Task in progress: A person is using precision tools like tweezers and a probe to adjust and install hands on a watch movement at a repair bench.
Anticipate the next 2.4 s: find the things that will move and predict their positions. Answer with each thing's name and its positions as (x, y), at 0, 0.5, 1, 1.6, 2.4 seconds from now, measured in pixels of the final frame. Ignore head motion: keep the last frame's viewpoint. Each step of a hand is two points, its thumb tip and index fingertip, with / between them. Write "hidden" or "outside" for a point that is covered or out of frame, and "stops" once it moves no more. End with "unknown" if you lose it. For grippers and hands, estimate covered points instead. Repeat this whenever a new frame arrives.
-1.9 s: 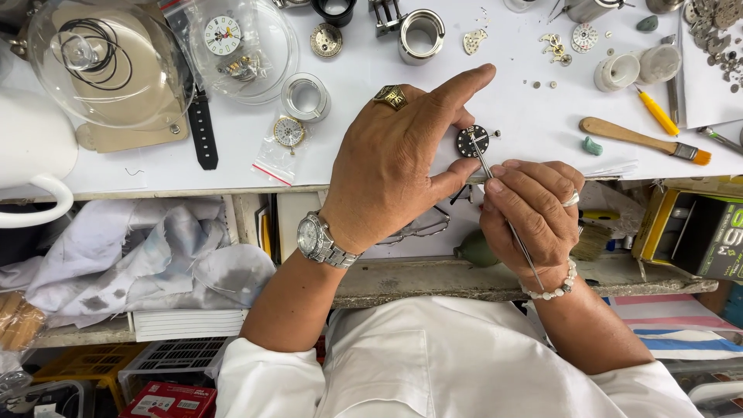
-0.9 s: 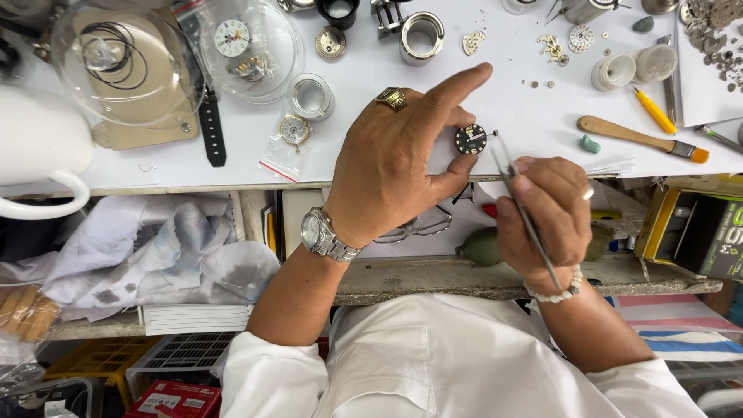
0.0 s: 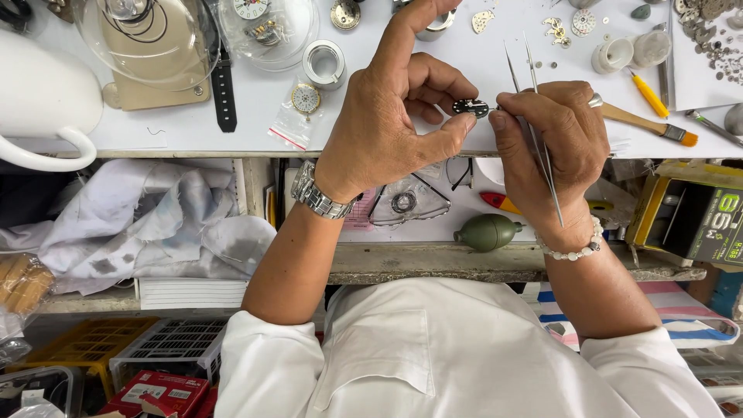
fine pointed steel tweezers: (537, 135) (538, 134) (537, 134) (543, 140) (595, 132)
left hand: (471, 122)/(453, 11) (470, 126)/(454, 3) (472, 123)/(453, 8) (479, 126)/outside (474, 125)/(504, 53)
right hand: (500, 106)/(506, 104) (501, 106)/(509, 103) (498, 105)/(507, 104) (506, 107)/(515, 101) (594, 144)/(612, 119)

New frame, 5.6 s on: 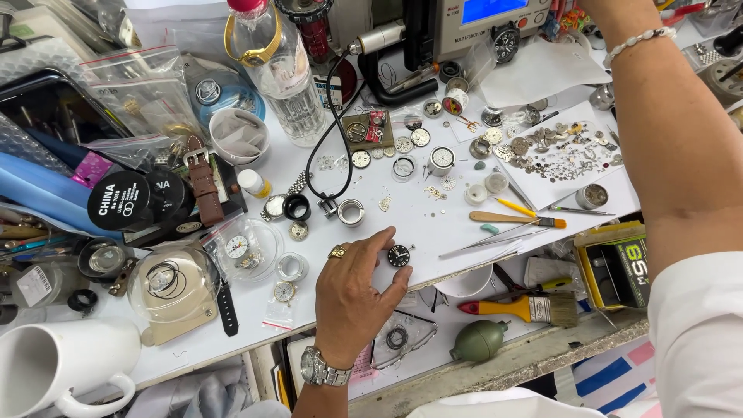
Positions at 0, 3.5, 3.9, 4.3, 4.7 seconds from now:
watch movement with black dial: (398, 255) (416, 258) (390, 254) (393, 254) (396, 255)
folded purple 100 banknote: hidden hidden hidden (355, 255) (228, 251)
left hand: (404, 267)/(391, 234) (417, 271)/(410, 235) (404, 258)/(382, 232) (405, 263)/(374, 234) (402, 264)/(384, 250)

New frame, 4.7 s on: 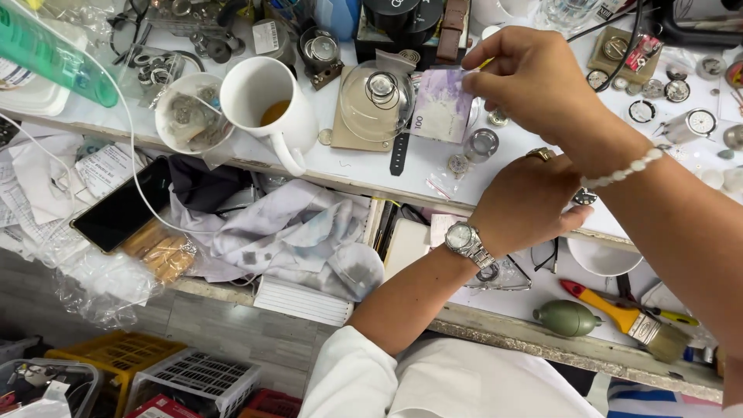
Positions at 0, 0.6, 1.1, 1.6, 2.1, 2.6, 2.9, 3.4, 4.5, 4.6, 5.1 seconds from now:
watch movement with black dial: (584, 197) (588, 196) (598, 196) (600, 196) (605, 198) (642, 202) (624, 202) stops
fine pointed steel tweezers: (669, 229) (669, 229) (674, 239) (699, 237) (699, 241) outside stops
left hand: (584, 209)/(573, 187) (583, 211)/(608, 147) (585, 213)/(615, 144) (584, 212)/(619, 147) (588, 207)/(626, 148) (623, 221)/(653, 125) (628, 216)/(621, 115) (636, 210)/(612, 114) stops
right hand: (466, 83)/(468, 74) outside (688, 235)/(696, 233) (704, 230)/(709, 225) (704, 242)/(701, 230) (650, 207)/(666, 183) (642, 204)/(654, 182) (642, 202)/(648, 185) (636, 202)/(648, 189) stops

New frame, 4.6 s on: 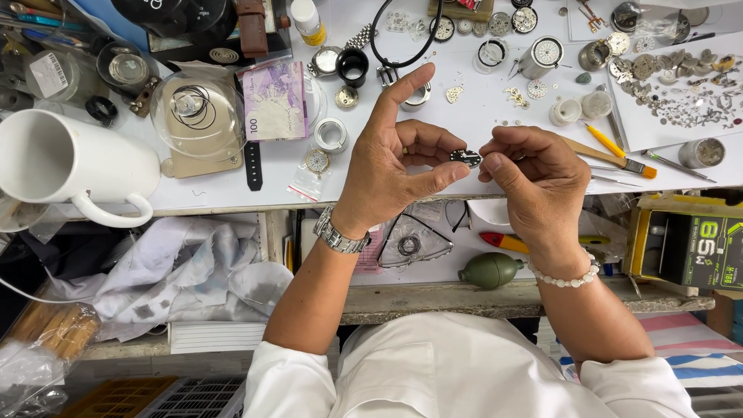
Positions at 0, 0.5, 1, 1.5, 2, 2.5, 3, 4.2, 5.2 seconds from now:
broad flat steel tweezers: (600, 168) (600, 168) (600, 168) (600, 168) (600, 168) (561, 166) (565, 168) (505, 236) (504, 235)
left hand: (466, 174)/(428, 73) (466, 172)/(430, 73) (466, 173)/(431, 74) (465, 172)/(429, 73) (465, 176)/(432, 77) (460, 169)/(457, 112) stops
right hand: (488, 156)/(499, 135) (490, 156)/(501, 136) (492, 153)/(501, 134) (492, 154)/(500, 135) (489, 156)/(496, 135) (561, 165)/(561, 159) (574, 170)/(575, 166) (496, 224)/(495, 219) (494, 223)/(493, 218)

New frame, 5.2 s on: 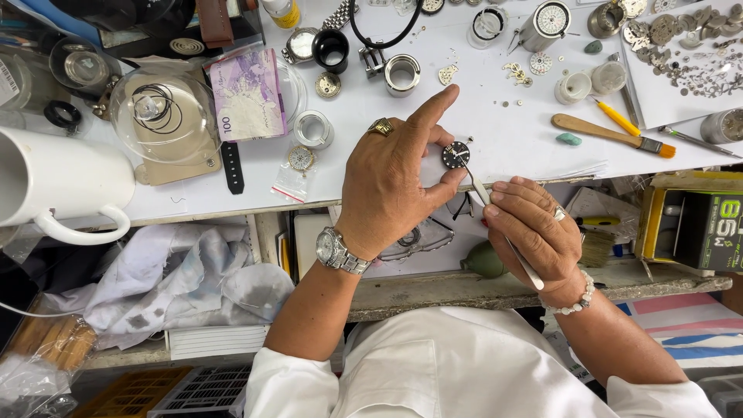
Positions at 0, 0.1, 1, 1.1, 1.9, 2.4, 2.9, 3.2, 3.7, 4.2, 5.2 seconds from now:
watch movement with black dial: (456, 156) (455, 155) (469, 184) (468, 185) (459, 176) stops
broad flat steel tweezers: (504, 228) (503, 227) (536, 168) (535, 169) (527, 159) (524, 158) (524, 157) (524, 161) (523, 168) (522, 161) (519, 161)
left hand: (458, 165)/(450, 97) (457, 165)/(450, 96) (461, 202)/(453, 100) (463, 204)/(449, 94) (457, 192)/(423, 73) (454, 191)/(421, 72) (454, 191)/(421, 73) (453, 192)/(422, 74) (456, 194)/(424, 74) (444, 180)/(416, 72) (452, 191)/(415, 69)
right hand: (493, 218)/(491, 213) (493, 218)/(493, 212) (512, 165)/(502, 143) (502, 169)/(496, 146) (498, 154)/(487, 139) (496, 152)/(483, 138) (495, 151)/(484, 139) (496, 172)/(495, 131) (490, 164)/(486, 137) (484, 163)/(478, 134) (488, 157)/(479, 133)

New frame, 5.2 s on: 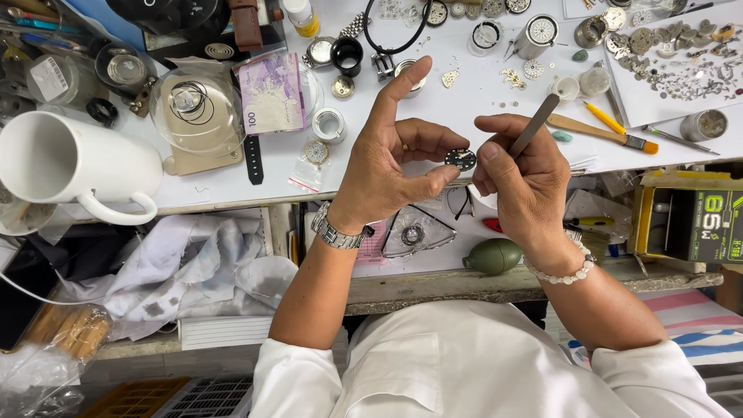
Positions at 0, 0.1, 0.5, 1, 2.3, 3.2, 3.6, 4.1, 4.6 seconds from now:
watch movement with black dial: (460, 159) (459, 160) (459, 159) (461, 149) (463, 150) (460, 144) stops
broad flat steel tweezers: (519, 145) (520, 144) (521, 140) (608, 140) (523, 167) (517, 211) (508, 204) stops
left hand: (459, 173)/(426, 65) (457, 171)/(424, 66) (455, 171)/(424, 68) (464, 163)/(441, 81) (463, 162)/(450, 92) (464, 154)/(452, 94) stops
right hand: (490, 145)/(482, 124) (489, 145)/(482, 126) (489, 144)/(482, 125) (592, 131)/(558, 115) (487, 146)/(489, 141) (502, 185)/(502, 181) (491, 178)/(488, 184) stops

